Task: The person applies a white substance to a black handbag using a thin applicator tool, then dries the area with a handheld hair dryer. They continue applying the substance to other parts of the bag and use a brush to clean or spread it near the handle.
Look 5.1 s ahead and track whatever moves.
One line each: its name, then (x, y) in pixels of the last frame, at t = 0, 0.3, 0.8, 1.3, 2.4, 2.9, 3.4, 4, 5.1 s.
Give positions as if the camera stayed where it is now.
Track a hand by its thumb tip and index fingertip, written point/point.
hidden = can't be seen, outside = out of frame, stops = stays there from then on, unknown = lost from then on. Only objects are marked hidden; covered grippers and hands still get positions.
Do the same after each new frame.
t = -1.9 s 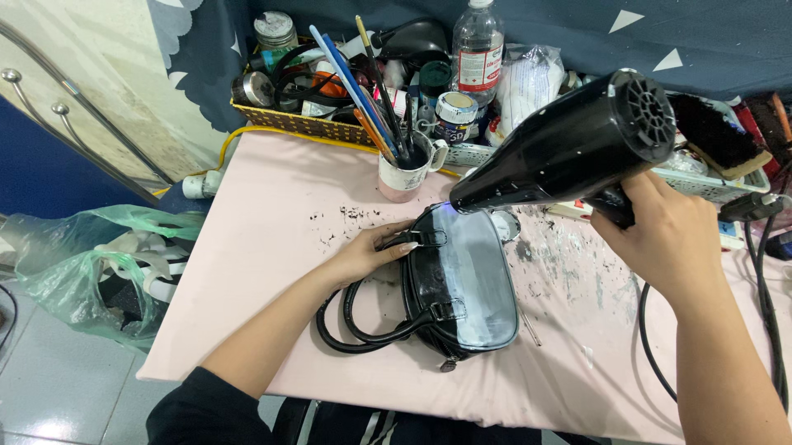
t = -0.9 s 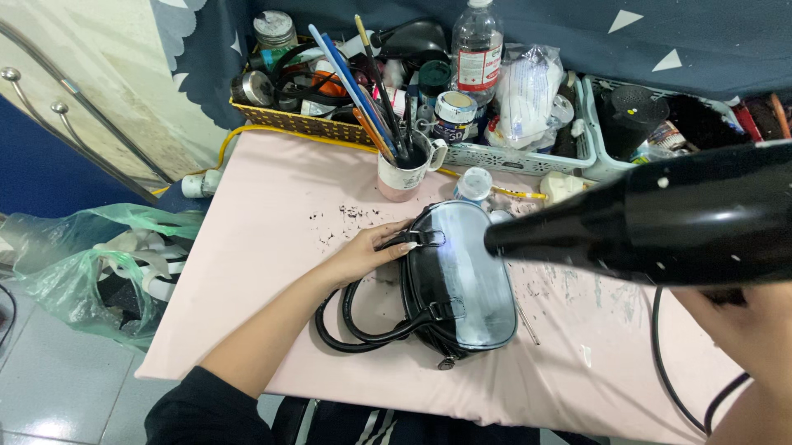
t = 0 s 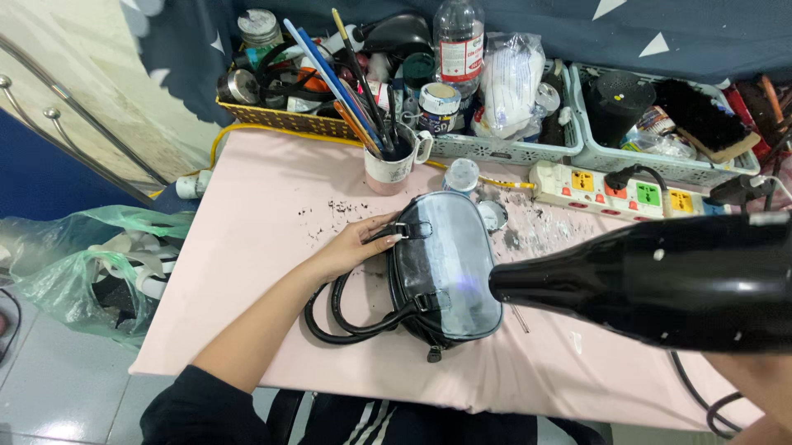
black handbag with white-painted panel: (443, 268) (441, 268) (442, 269) (444, 268) (445, 270) (443, 271) (444, 270) (429, 245) (365, 241)
black hair dryer: (681, 282) (682, 280) (676, 248) (682, 282) (633, 255) (652, 231) (678, 178) (640, 235) (623, 236)
thin silver paintbrush: (520, 319) (520, 319) (520, 319) (520, 319) (520, 319) (520, 319) (520, 319) (520, 319) (502, 256)
left hand: (395, 241)/(397, 214) (394, 240)/(396, 214) (392, 243)/(399, 209) (393, 240)/(399, 209) (393, 238)/(398, 213) (392, 239)/(398, 213) (390, 239)/(398, 214) (368, 225)/(371, 198) (335, 303)/(295, 285)
right hand: (686, 340)/(694, 335) (690, 345)/(688, 330) (664, 298)/(676, 284) (681, 339)/(686, 324) (643, 300)/(664, 274) (639, 285)/(658, 263) (638, 232)/(664, 222) (621, 281)/(647, 276) (505, 306)/(513, 281)

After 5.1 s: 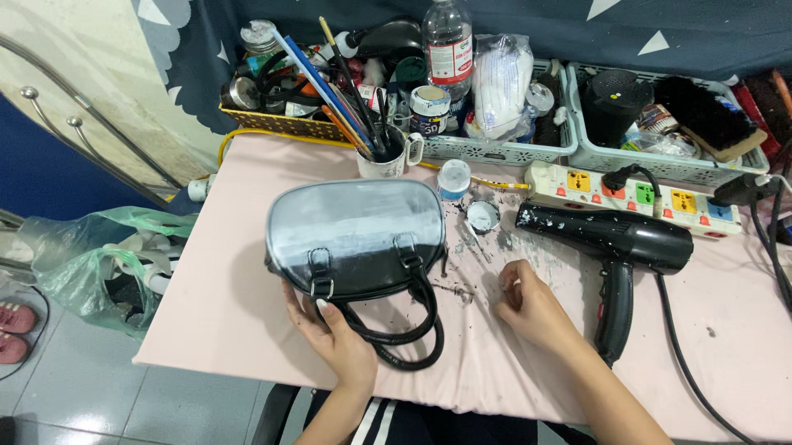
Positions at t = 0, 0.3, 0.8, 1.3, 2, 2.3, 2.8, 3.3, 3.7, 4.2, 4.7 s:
black handbag with white-painted panel: (355, 241) (348, 238) (382, 233) (416, 287) stops
thin silver paintbrush: (489, 257) (516, 255) (572, 251) (590, 250) (601, 250) (628, 249) (651, 250) (633, 244) (613, 230) (481, 195) (488, 211)
small black lid with white paint: (481, 216) (481, 216) (481, 216) (481, 216) (486, 218) (491, 222) (492, 215) (455, 186) (431, 183) (438, 190) (441, 197)
left hand: (323, 301)/(287, 284) (334, 307)/(293, 295) (322, 246)/(309, 218) (373, 232)/(387, 229) (489, 233)/(484, 195) (483, 247)/(493, 183) (484, 236)/(493, 178) (456, 216)/(453, 156) (431, 210)/(431, 149) (436, 218)/(434, 169) (442, 221)/(440, 176)
right hand: (500, 308)/(507, 282) (522, 287)/(510, 279) (554, 270)/(555, 264) (590, 256)/(578, 243) (594, 255)/(587, 249) (611, 254)/(605, 250) (632, 256)/(625, 251) (641, 260)/(634, 258) (641, 240)/(635, 247) (509, 212)/(507, 211) (501, 231)/(501, 224)

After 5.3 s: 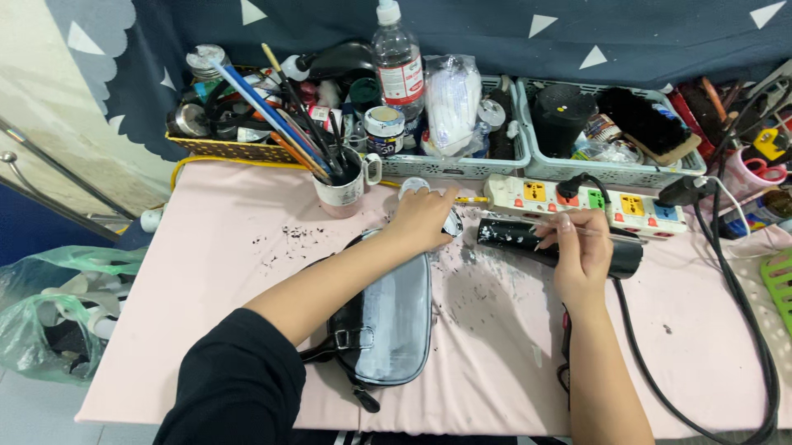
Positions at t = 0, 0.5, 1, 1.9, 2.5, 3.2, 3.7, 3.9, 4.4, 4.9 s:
thin silver paintbrush: (557, 226) (549, 223) (490, 235) (510, 233) (477, 226) hidden hidden hidden hidden hidden
white mug of paintbrushes: (340, 184) (340, 184) (340, 184) (350, 187) (364, 191) (352, 181) stops
black paintbrush with gold tip: (302, 109) (302, 109) (302, 109) (302, 109) (302, 109) (302, 109) (334, 104) (381, 100) (540, 131) (547, 129)
left hand: (447, 240)/(454, 191) (437, 196)/(432, 155) (332, 189)/(314, 193) (352, 200)/(344, 166) (350, 216)/(329, 173) (400, 197)/(399, 189) (389, 212)/(383, 208) stops
right hand: (565, 219)/(559, 223) (539, 219)/(538, 224) (489, 237)/(493, 236) (499, 229)/(499, 230) (479, 221)/(485, 223) (431, 203)/(432, 184) (344, 118)/(358, 109) (379, 106)/(388, 106) (534, 117)/(542, 131) (530, 114)/(538, 129)

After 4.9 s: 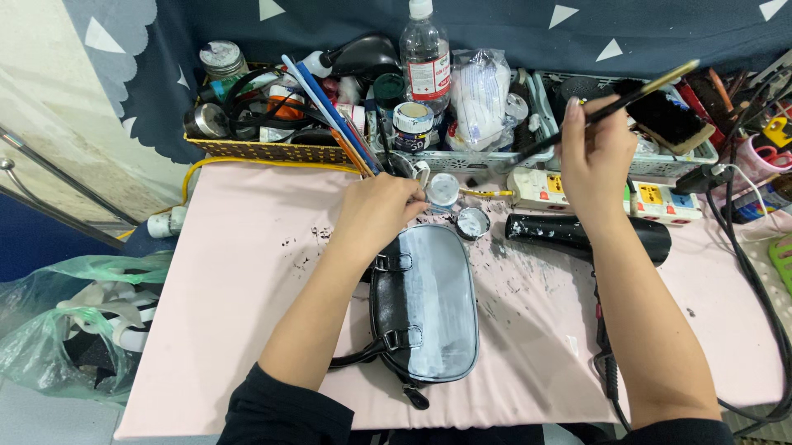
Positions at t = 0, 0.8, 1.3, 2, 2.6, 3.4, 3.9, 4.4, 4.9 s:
thin silver paintbrush: hidden (477, 206) (505, 200) (512, 199) (509, 204) (511, 200) (510, 208) stops
black paintbrush with gold tip: (588, 121) (365, 108) stops
left hand: (425, 207)/(418, 200) (472, 202)/(461, 186) (464, 218)/(458, 209) (453, 224)/(450, 199) stops
right hand: (568, 107)/(574, 121) (468, 232)/(466, 204) (526, 194)/(522, 204) (533, 192)/(526, 201) (529, 195)/(519, 206) (531, 192)/(524, 205) (526, 194)/(519, 211) (520, 201)/(512, 212) (527, 195)/(521, 209)

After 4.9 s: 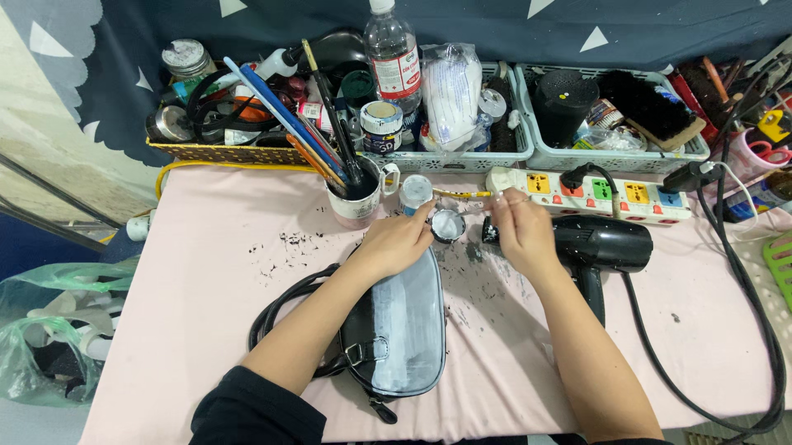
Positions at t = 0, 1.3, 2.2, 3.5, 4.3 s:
black handbag with white-painted panel: (394, 324) (394, 324) (392, 313) (396, 282) (398, 281)
thin silver paintbrush: (478, 210) (480, 211) (486, 220) (508, 240) (520, 242)
left hand: (427, 232)/(430, 200) (427, 233)/(430, 202) (350, 265)/(338, 264) (335, 248)/(347, 241) (334, 250)/(333, 241)
right hand: (500, 198)/(496, 212) (497, 203)/(488, 215) (499, 213)/(492, 222) (511, 240)/(505, 240) (523, 239)/(525, 243)

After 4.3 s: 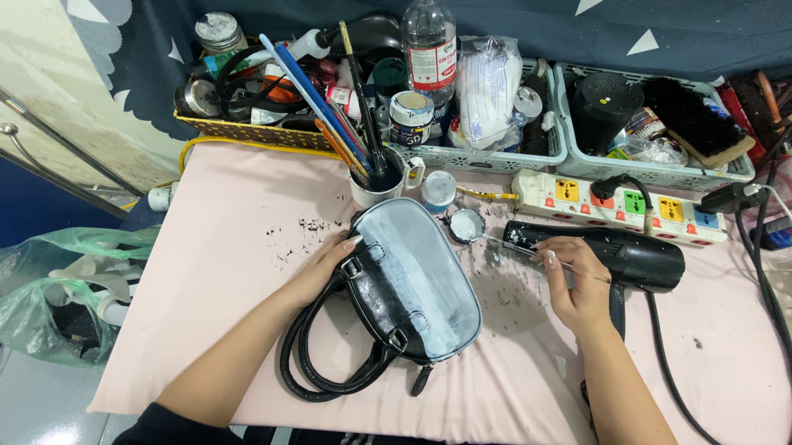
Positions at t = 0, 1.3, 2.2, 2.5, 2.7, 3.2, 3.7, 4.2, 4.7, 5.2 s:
black handbag with white-painted panel: (411, 282) (408, 270) stops
thin silver paintbrush: (544, 257) (575, 260) (582, 265) (585, 295) (549, 332) (483, 320) (463, 305) (464, 303) (464, 298) (477, 292)
left hand: (348, 243)/(347, 233) (352, 256)/(351, 239) (362, 279)/(353, 229) (362, 276)/(353, 227) (365, 278)/(354, 224) (366, 291)/(359, 229) stops
right hand: (548, 254)/(550, 258) (574, 253)/(586, 258) (577, 255)/(595, 260) (607, 298)/(618, 304) (561, 331)/(583, 334) (483, 318)/(507, 330) (461, 307)/(484, 315) (464, 294)/(482, 304) (466, 288)/(481, 295) (474, 279)/(492, 289)

